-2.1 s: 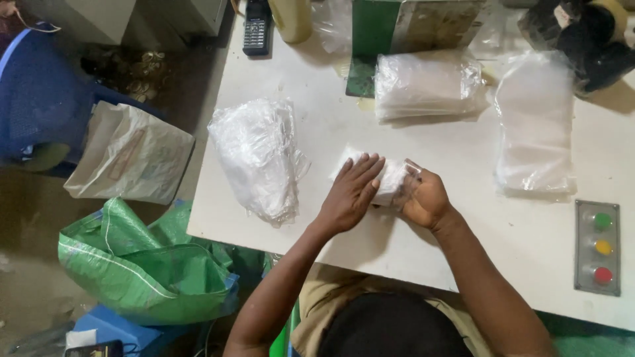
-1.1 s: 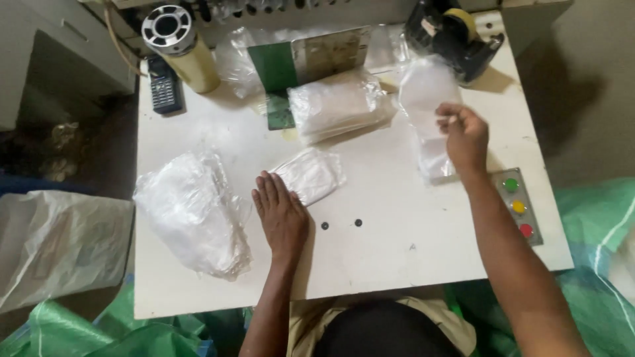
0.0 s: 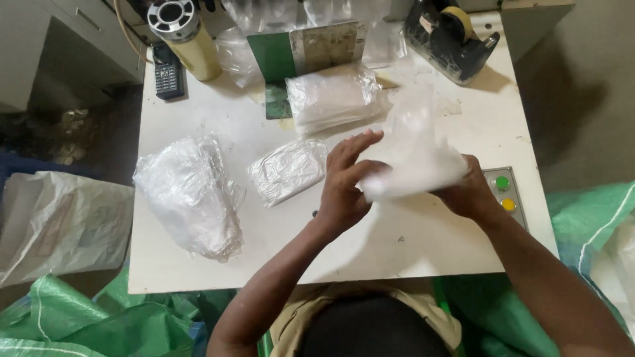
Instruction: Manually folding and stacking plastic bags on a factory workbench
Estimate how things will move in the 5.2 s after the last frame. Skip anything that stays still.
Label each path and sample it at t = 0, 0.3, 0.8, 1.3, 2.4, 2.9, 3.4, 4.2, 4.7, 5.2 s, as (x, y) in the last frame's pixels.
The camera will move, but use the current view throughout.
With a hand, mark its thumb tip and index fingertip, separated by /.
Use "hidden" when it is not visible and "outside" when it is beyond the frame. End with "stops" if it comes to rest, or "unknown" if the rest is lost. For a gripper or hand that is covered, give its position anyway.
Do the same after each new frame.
bundle of clear plastic bags: (414, 159) (381, 198) (380, 191) (373, 209) (498, 189) (387, 215) (385, 212) (425, 193) (410, 207) (396, 212)
single clear plastic bag: hidden hidden hidden hidden (373, 203) (365, 202) (372, 206) (391, 169) (383, 201) (381, 201)
left hand: (386, 173)/(388, 172) (360, 224)/(371, 219) (352, 177)/(341, 167) (369, 209)/(362, 201) (353, 192)/(359, 203) (352, 181)/(347, 184) (363, 197)/(357, 196) (372, 179)/(384, 174) (382, 202)/(360, 196) (377, 205)/(363, 173)
right hand: (421, 191)/(425, 176) (393, 226)/(383, 217) (376, 218)/(373, 190) (370, 225)/(380, 192) (501, 192)/(515, 179) (402, 227)/(385, 216) (391, 216)/(390, 198) (429, 197)/(432, 176) (417, 208)/(415, 195) (398, 218)/(397, 202)

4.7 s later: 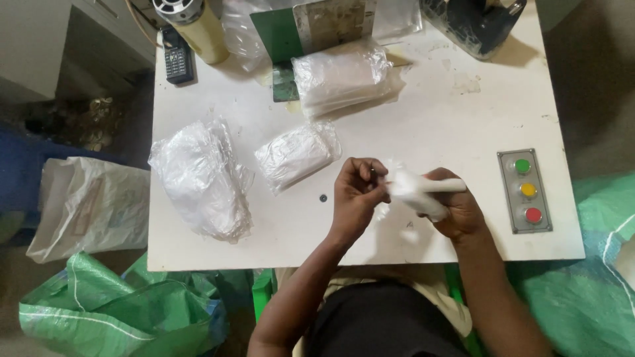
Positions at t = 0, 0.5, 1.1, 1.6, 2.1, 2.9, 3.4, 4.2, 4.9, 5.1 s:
bundle of clear plastic bags: (420, 191) (405, 197) (422, 178) (401, 157) (411, 153) (388, 186) (383, 187) (379, 245) (383, 217) (374, 218)
single clear plastic bag: (393, 185) (391, 185) (412, 168) (398, 148) (409, 148) (396, 188) (391, 188) (377, 243) (380, 215) (371, 217)
left hand: (391, 185)/(367, 179) (385, 189)/(373, 156) (381, 168)/(397, 148) (424, 174)/(425, 172) (431, 197)/(429, 197) (405, 178)/(406, 157) (404, 214)/(406, 207) (370, 221)/(370, 213) (366, 212)/(374, 214) (360, 216)/(345, 184)
right hand: (429, 193)/(428, 179) (409, 203)/(408, 187) (429, 178)/(417, 171) (418, 174)/(418, 182) (428, 175)/(430, 193) (448, 144)/(452, 119) (455, 174)/(449, 131) (386, 213)/(378, 202) (380, 229)/(369, 200) (389, 212)/(385, 199)

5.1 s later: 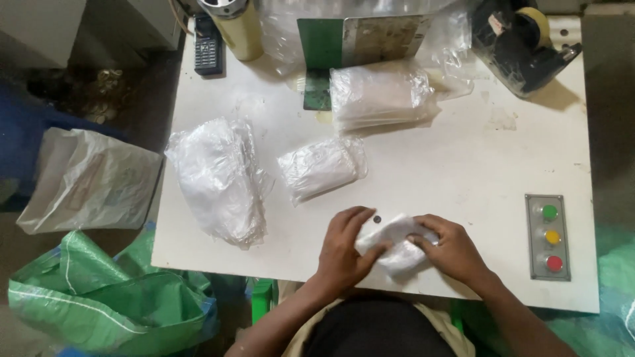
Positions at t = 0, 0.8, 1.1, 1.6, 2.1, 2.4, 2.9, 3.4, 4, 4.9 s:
folded bundle of clear plastic bags: (320, 167) (349, 181) (385, 84) hidden hidden hidden hidden hidden hidden hidden
bundle of clear plastic bags: (395, 244) (348, 169) (385, 71) (372, 95) (375, 95) stops
single clear plastic bag: (395, 244) (347, 169) (385, 70) hidden hidden hidden hidden hidden hidden hidden
left hand: (387, 244)/(375, 210) (334, 182)/(309, 162) (374, 84)/(324, 39) (363, 93)/(365, 68) (363, 94)/(360, 70) (310, 108)/(307, 94) outside/(310, 1) (292, 89)/(300, 104) (310, 113)/(311, 124) (311, 113)/(311, 124)
right hand: (411, 239)/(407, 224) (371, 184)/(379, 160) (397, 86)/(445, 43) (369, 92)/(367, 74) (375, 96)/(382, 67) (441, 138)/(427, 135) (448, 147)/(424, 153) (440, 144)/(421, 151) (427, 158)/(421, 156) (422, 161)/(418, 157)

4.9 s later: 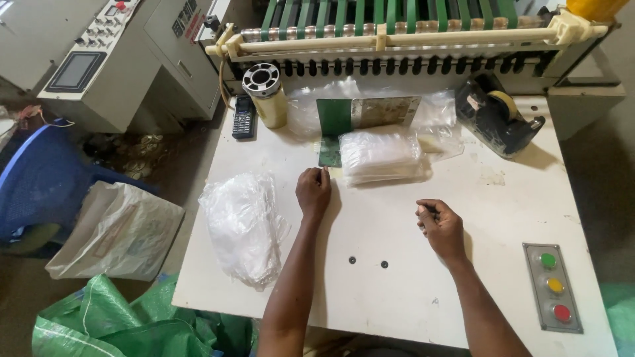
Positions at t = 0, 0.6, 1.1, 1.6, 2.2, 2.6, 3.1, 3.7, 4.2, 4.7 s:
bundle of clear plastic bags: (303, 109) (303, 109) (319, 90) (322, 89) (305, 181) (380, 266) (404, 292) outside outside (383, 272)
bundle of clear plastic bags: (434, 119) (434, 119) (423, 103) (405, 104) (456, 196) (458, 208) stops
left hand: (324, 169)/(324, 178) (274, 126)/(277, 148) (280, 72)/(308, 105) (331, 100)/(314, 107) (321, 209)/(309, 191) (336, 219)/(360, 241) (383, 306)/(378, 279) (353, 355)/(359, 333) (374, 314)/(420, 339) (380, 264)/(391, 255)
right hand: (422, 209)/(418, 206) (482, 151)/(485, 152) (435, 93)/(447, 110) (417, 127)/(419, 115) (452, 264)/(444, 211) (393, 263)/(390, 247) (409, 310)/(404, 295) outside outside (385, 291)/(408, 256)

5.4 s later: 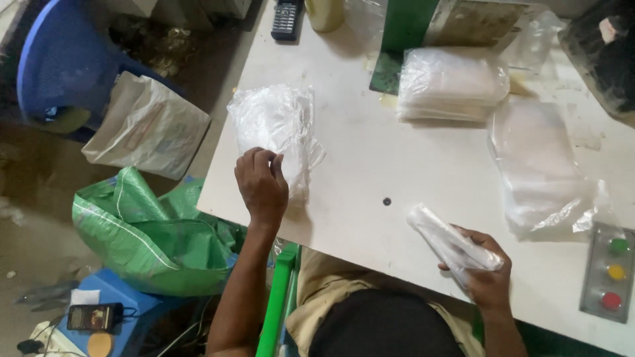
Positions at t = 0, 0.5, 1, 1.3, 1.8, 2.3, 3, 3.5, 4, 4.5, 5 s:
bundle of clear plastic bags: (451, 246) (461, 250) (447, 246) (463, 240) (454, 238) (451, 198) (414, 181) (380, 171) (388, 162) (379, 138) (370, 144)
bundle of clear plastic bags: (539, 167) (539, 167) (539, 167) (539, 167) (539, 167) (539, 167) (539, 167) (539, 167) (539, 167) (539, 167) (493, 189)
single clear plastic bag: (272, 134) (291, 146) (444, 234) (425, 236) (449, 227) (450, 181) (414, 181) (384, 173) (393, 162) (379, 138) (370, 144)
left hand: (277, 155)/(274, 159) (317, 168)/(319, 170) (418, 223)/(414, 206) (395, 207)/(395, 208) (410, 222)/(405, 226) (445, 201)/(447, 202) (439, 243)/(439, 245) (390, 166)/(390, 143) (368, 173)/(366, 144) (359, 145)/(343, 120) (462, 197)/(418, 167)
right hand: (449, 269)/(461, 237) (461, 280)/(471, 240) (438, 270)/(447, 235) (466, 256)/(468, 229) (472, 248)/(458, 220) (452, 218)/(457, 197) (431, 203)/(425, 209) (407, 157)/(393, 159) (327, 166)/(342, 131) (567, 142)/(566, 128) (483, 187)/(493, 176)

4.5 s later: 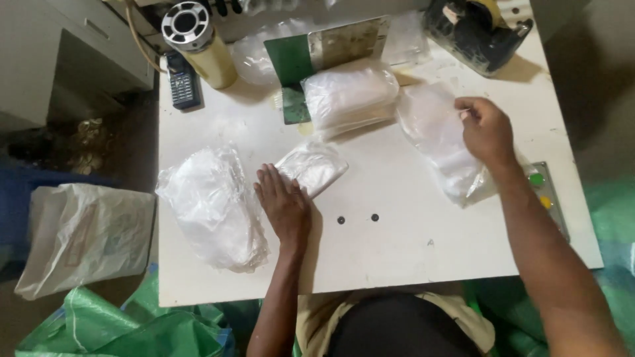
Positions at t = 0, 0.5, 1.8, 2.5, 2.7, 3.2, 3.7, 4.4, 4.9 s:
bundle of clear plastic bags: (442, 141) (422, 177) (397, 223) (408, 196) (409, 202) (402, 218) (408, 220) (525, 194) (451, 227)
single clear plastic bag: hidden hidden hidden hidden hidden hidden (242, 221) (406, 204) (435, 200)
left hand: (295, 181)/(271, 165) (396, 198)/(355, 180) (394, 204)/(375, 205) (383, 204)/(377, 196) (383, 202)/(374, 188) (384, 214)/(363, 192) (279, 218)/(265, 208) (390, 198)/(409, 204) (394, 196)/(391, 195)
right hand: (462, 114)/(456, 103) (416, 176)/(420, 162) (428, 202)/(410, 210) (434, 211)/(451, 171) (402, 245)/(400, 204) (397, 233)/(399, 207) (408, 224)/(418, 202) (525, 195)/(536, 187) (460, 236)/(444, 222)

